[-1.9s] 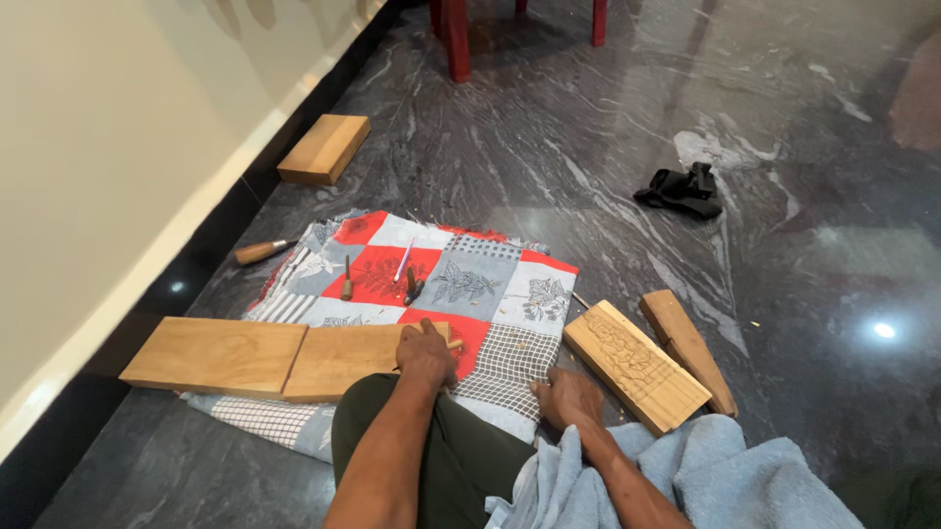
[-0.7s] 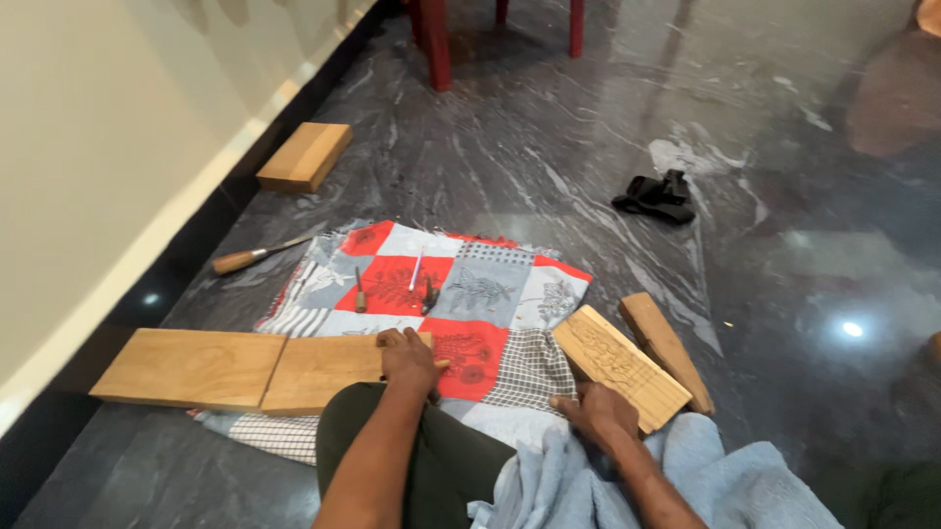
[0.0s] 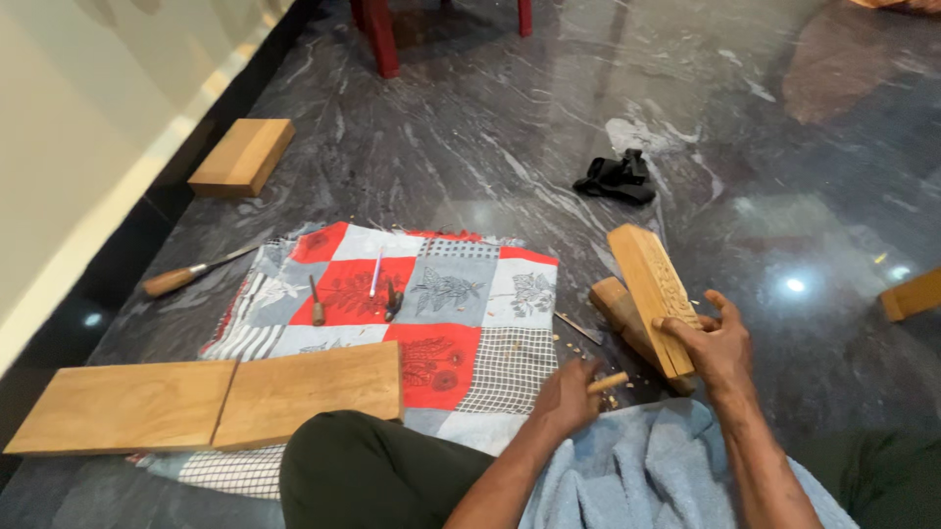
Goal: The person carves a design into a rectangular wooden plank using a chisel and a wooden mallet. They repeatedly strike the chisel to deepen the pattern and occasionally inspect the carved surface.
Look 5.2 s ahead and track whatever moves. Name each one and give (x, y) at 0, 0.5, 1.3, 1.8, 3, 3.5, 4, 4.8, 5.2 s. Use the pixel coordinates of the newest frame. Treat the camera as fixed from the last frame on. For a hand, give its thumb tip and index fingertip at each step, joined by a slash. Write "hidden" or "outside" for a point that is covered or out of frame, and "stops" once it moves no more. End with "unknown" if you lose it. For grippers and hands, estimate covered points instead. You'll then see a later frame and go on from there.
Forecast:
carved wooden plank: (656, 301) (488, 337) (447, 392) (376, 403) stops
thin wooden-handled chisel: (604, 384) (611, 461) (488, 390) (411, 346) hidden hidden outside (217, 478) (36, 511)
light blue towel: (654, 473) (654, 473) (654, 473) (654, 473) (654, 473) (654, 473) (535, 523) (518, 502) (477, 499)
left hand: (595, 393)/(597, 363) (595, 469)/(576, 430) (606, 487)/(592, 431) (419, 360)/(415, 353) unknown
right hand: (663, 326)/(708, 295) (531, 375)/(520, 304) (477, 426)/(468, 341) (598, 390)/(623, 342) (641, 443)/(692, 419) (671, 482)/(734, 469) (633, 485)/(661, 485) (735, 417)/(759, 405) (739, 424)/(761, 404)

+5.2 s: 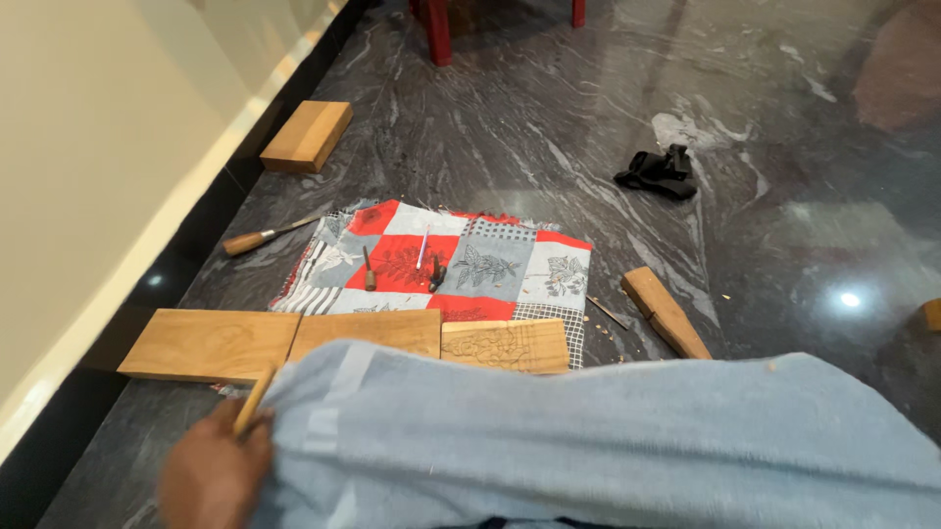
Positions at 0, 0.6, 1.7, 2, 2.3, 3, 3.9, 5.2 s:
wooden mallet: (666, 316) (666, 316) (666, 316) (662, 324) (652, 327) (641, 334) (706, 311) (687, 313)
thin wooden-handled chisel: (251, 404) (395, 378) (398, 314) (409, 295) (408, 317) (426, 317) (449, 311) (455, 310)
light blue towel: (588, 438) (565, 456) (497, 448) stops
left hand: (269, 421)/(254, 397) (381, 386)/(374, 380) (395, 329)/(377, 332) (441, 286)/(436, 323) (441, 306)/(451, 320) (447, 319)/(456, 319) (468, 312)/(466, 315) (468, 311)/(469, 309)
right hand: (849, 386)/(868, 373) (766, 420)/(788, 412) (718, 358)/(748, 375) (669, 368)/(694, 359) (650, 369)/(683, 356) (634, 373)/(665, 358) (696, 329)/(692, 328) (678, 334)/(675, 339)

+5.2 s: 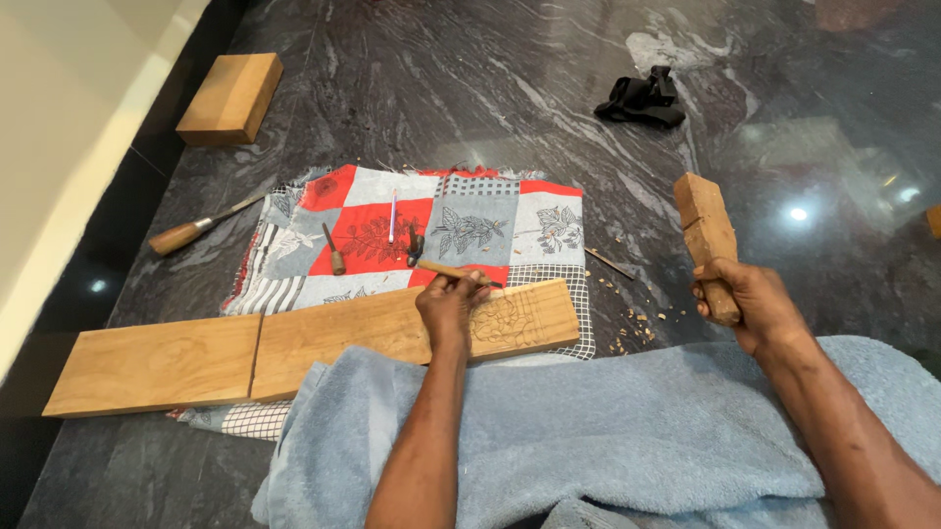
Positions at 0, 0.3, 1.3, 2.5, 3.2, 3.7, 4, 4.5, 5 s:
wooden mallet: (709, 245) (707, 247) (695, 248) (690, 250) (684, 212) (533, 241) (531, 207) (612, 210) (608, 212)
thin wooden-handled chisel: (459, 275) (460, 276) (467, 284) (464, 272) (479, 271) (486, 269) (485, 270) (459, 272) (464, 272)
left hand: (473, 274)/(473, 272) (477, 276)/(474, 270) (480, 286)/(479, 280) (479, 273)/(477, 277) (497, 278)/(489, 282) (500, 279)/(489, 283) (501, 282)/(489, 282) (474, 277)/(473, 276) (482, 280)/(480, 282)
right hand: (703, 269)/(697, 274) (701, 271)/(696, 277) (688, 277)/(687, 278) (683, 282)/(682, 279) (669, 278)/(688, 252) (562, 270)/(574, 226) (561, 266)/(579, 222) (596, 278)/(626, 249) (591, 282)/(621, 256)

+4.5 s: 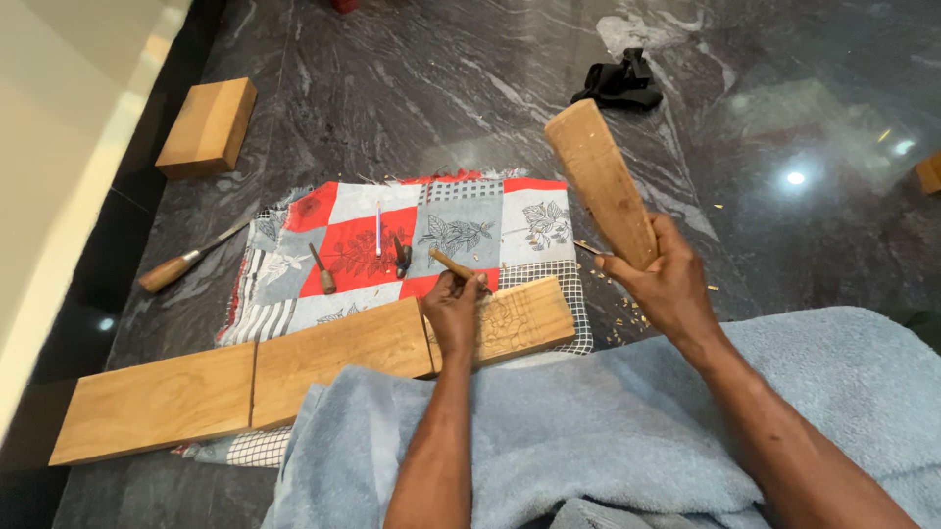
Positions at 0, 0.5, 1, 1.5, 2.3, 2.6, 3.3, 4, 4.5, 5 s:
wooden mallet: (609, 191) (604, 194) (566, 170) (505, 188) (614, 168) (570, 151) (591, 202) (592, 192) (592, 170) (573, 230)
thin wooden-handled chisel: (462, 270) (467, 270) (478, 267) (479, 267) (468, 271) (483, 269) (459, 273) (471, 271) (491, 272) (431, 270)
left hand: (477, 274)/(476, 273) (485, 276)/(484, 278) (496, 278)/(493, 278) (497, 279)/(490, 277) (488, 277)/(488, 280) (500, 281)/(494, 277) (478, 277)/(477, 282) (490, 280)/(488, 284) (504, 287)/(497, 276) (454, 274)/(452, 272)
right hand: (600, 261)/(627, 228) (595, 265)/(622, 236) (568, 250)/(596, 211) (546, 234)/(554, 196) (605, 248)/(632, 209) (572, 240)/(592, 206) (597, 270)/(622, 236) (593, 264)/(618, 229) (579, 258)/(607, 216) (592, 289)/(613, 245)

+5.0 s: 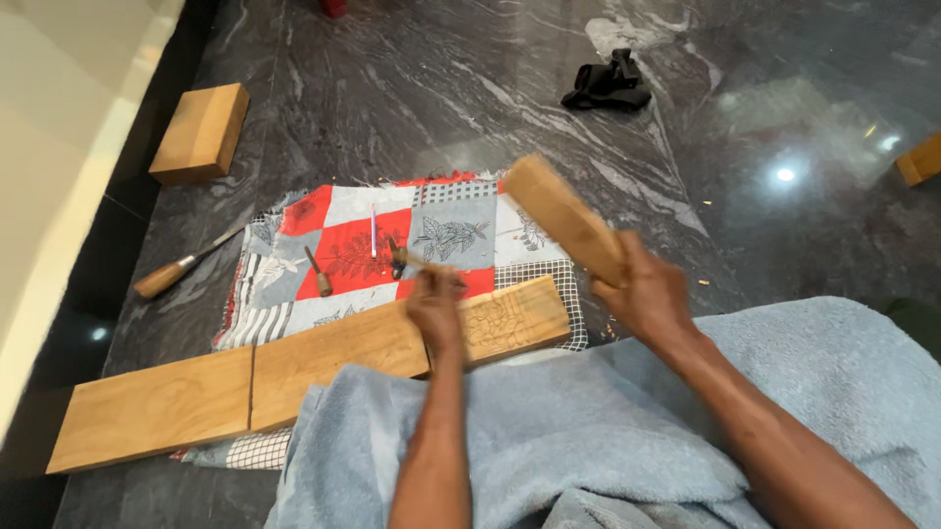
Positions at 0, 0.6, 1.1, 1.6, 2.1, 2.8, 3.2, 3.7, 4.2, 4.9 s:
wooden mallet: (570, 225) (634, 275) (636, 287) (628, 292) (625, 291) (626, 290) (625, 290) (626, 289) (624, 288) (632, 277)
thin wooden-handled chisel: (432, 267) (428, 291) (415, 288) (411, 292) (432, 293) (427, 299) (416, 300) (420, 296) (422, 295) (449, 285)
left hand: (454, 271)/(453, 269) (427, 284)/(433, 283) (426, 278)/(426, 278) (419, 282)/(422, 282) (443, 286)/(446, 285) (433, 291)/(433, 290) (422, 290)/(423, 290) (430, 287)/(428, 286) (431, 287)/(430, 284) (460, 281)/(460, 279)
right hand: (591, 281)/(609, 238) (619, 300)/(631, 313) (619, 307)/(631, 318) (611, 309)/(619, 321) (609, 309)/(618, 321) (608, 308)/(617, 318) (610, 308)/(618, 320) (609, 309)/(618, 320) (609, 308)/(618, 319) (621, 312)/(627, 312)

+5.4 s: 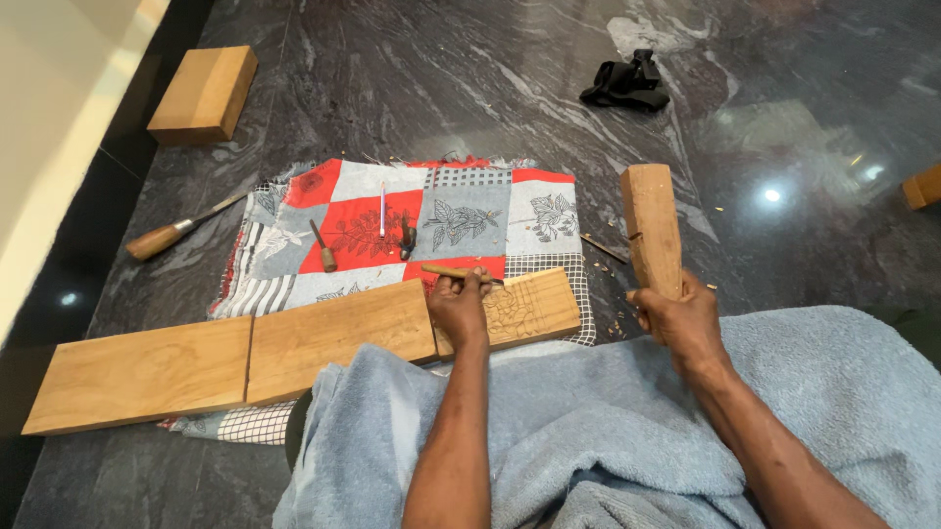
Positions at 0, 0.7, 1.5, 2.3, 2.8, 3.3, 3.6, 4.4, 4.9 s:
wooden mallet: (656, 242) (481, 98) (432, 224) (423, 224) (476, 156) (457, 124) (426, 137) (417, 237) (422, 237)
right hand: (632, 296)/(644, 281) (535, 183)/(532, 131) (474, 194)/(427, 179) (477, 202)/(431, 190) (513, 200)/(503, 137) (500, 181)/(494, 109) (474, 187)/(457, 117) (461, 208)/(410, 191) (463, 204)/(418, 194)

